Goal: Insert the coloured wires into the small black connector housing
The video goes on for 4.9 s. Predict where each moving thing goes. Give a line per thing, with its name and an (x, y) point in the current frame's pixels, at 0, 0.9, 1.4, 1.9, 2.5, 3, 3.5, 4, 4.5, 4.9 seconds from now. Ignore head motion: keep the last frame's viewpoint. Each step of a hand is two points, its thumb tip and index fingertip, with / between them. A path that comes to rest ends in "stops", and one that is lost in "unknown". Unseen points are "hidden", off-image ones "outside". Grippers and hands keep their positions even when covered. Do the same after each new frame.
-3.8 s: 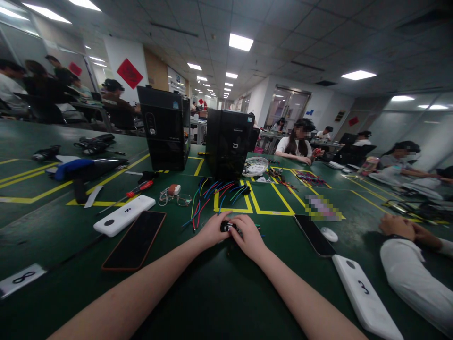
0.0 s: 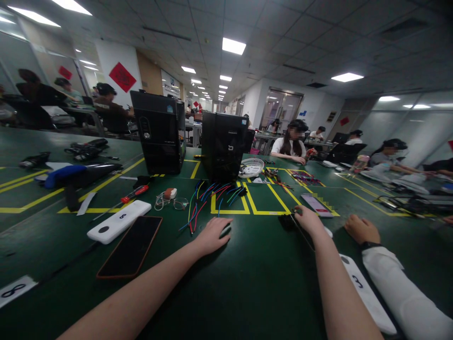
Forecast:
right hand: (297, 214)/(294, 209) (294, 216)/(291, 215) (294, 215)/(291, 213) (293, 220)/(290, 220) (292, 217)/(285, 212) (292, 219)/(286, 217) (293, 214)/(290, 216) stops

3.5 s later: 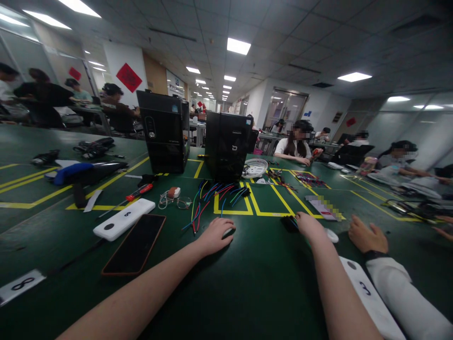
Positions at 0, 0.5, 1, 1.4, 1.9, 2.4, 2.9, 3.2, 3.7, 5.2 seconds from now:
small black connector housing: (289, 224) (288, 223) (288, 222) (286, 223) (285, 223) (284, 222) (268, 219) (228, 229) (226, 229) (229, 227)
bunch of short coloured wires: (304, 237) (306, 238) (304, 237) (303, 237) (302, 238) (279, 235) (253, 231) (236, 229) hidden (257, 223)
left hand: (233, 236)/(237, 229) (234, 236)/(237, 230) (233, 237)/(237, 230) (233, 237)/(237, 230) (233, 237)/(237, 230) (233, 237)/(237, 230) (233, 236)/(237, 223) (233, 236)/(233, 215) (230, 235)/(233, 212) (232, 234)/(233, 224)
right hand: (297, 216)/(294, 218) (300, 219)/(293, 219) (300, 221)/(295, 221) (299, 221)/(293, 221) (294, 220)/(291, 220) (294, 223)/(290, 225) (273, 217)/(273, 221) (236, 232)/(230, 223) (233, 233)/(228, 227) (238, 228)/(232, 228)

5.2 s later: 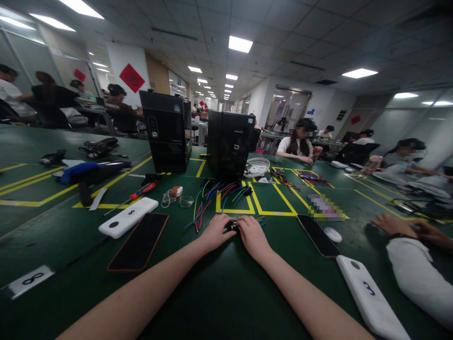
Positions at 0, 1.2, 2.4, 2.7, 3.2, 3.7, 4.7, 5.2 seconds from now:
bunch of short coloured wires: (260, 222) (241, 245) (238, 247) (235, 244) (247, 233) (246, 231) (250, 228) (268, 234)
right hand: (240, 227)/(235, 227) (247, 220)/(243, 221) (248, 245)/(243, 245) (246, 248)/(239, 243) (245, 222)/(243, 225) (244, 225)/(244, 226) (249, 218)/(244, 217) (241, 229)/(236, 228)

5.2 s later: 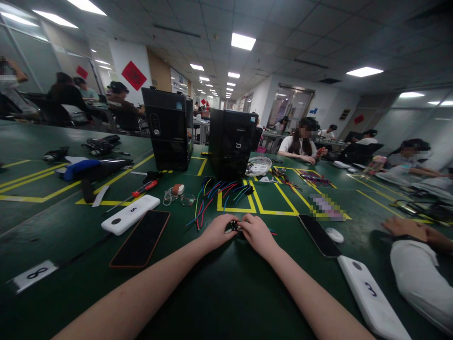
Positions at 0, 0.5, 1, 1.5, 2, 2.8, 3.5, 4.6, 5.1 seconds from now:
small black connector housing: (235, 226) (235, 226) (239, 228) (239, 228) (239, 230) (256, 220) (289, 215) (235, 227) (236, 227)
bunch of short coloured wires: (269, 233) (273, 231) (248, 230) (277, 230) (278, 232) hidden hidden (272, 234) (249, 242)
left hand: (237, 231)/(239, 223) (236, 232)/(240, 222) (236, 231)/(240, 221) (236, 231)/(239, 221) (237, 225)/(239, 221) (235, 224)/(236, 209) (235, 226)/(239, 215) (239, 234)/(240, 225) (238, 232)/(239, 223)
right hand: (242, 228)/(237, 226) (243, 232)/(236, 228) (247, 223)/(242, 221) (247, 225)/(243, 225) (247, 224)/(242, 225) (259, 219)/(261, 219) (294, 213)/(294, 215) (242, 229)/(240, 231) (246, 229)/(242, 226)

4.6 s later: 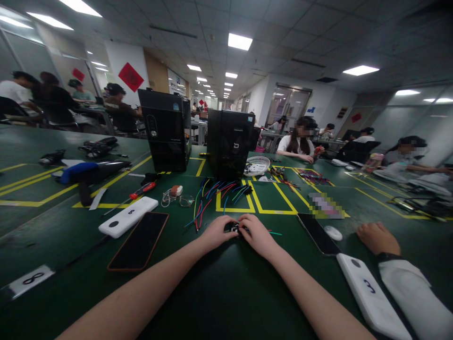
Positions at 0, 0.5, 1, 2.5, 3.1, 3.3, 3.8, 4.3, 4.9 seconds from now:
small black connector housing: (234, 228) (235, 228) (238, 228) (235, 229) (237, 226) (238, 227) (242, 230) (290, 217) (291, 218)
bunch of short coloured wires: (271, 233) (248, 242) (247, 243) (243, 242) (238, 244) (265, 264) hidden hidden hidden
right hand: (241, 229)/(238, 231) (245, 229)/(240, 226) (247, 224)/(244, 227) (246, 246)/(243, 238) (245, 246)/(240, 240) (247, 230)/(245, 228) (242, 234)/(248, 226) (288, 217)/(296, 221) (296, 212)/(294, 208)

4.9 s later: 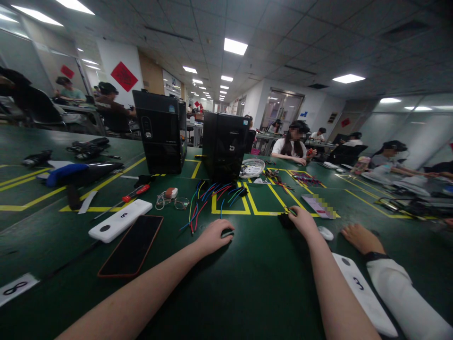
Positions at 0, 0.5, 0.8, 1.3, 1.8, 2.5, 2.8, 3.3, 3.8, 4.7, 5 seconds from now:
small black connector housing: (285, 219) (284, 218) (285, 219) (285, 218) (285, 218) (285, 218) (284, 218) (284, 218) (278, 217) (229, 230) (230, 230)
bunch of short coloured wires: hidden (295, 232) (297, 227) (300, 232) (300, 233) (301, 235) (299, 233) (296, 233) (287, 232) (263, 228) (244, 257)
right hand: (289, 213)/(288, 209) (286, 216)/(284, 216) (297, 206)/(296, 210) (294, 213)/(293, 216) (291, 216)/(289, 216) (290, 218)/(289, 219) (297, 211)/(294, 208) (292, 211)/(289, 212) (278, 211)/(281, 217) (236, 227)/(232, 228) (239, 231)/(236, 229)

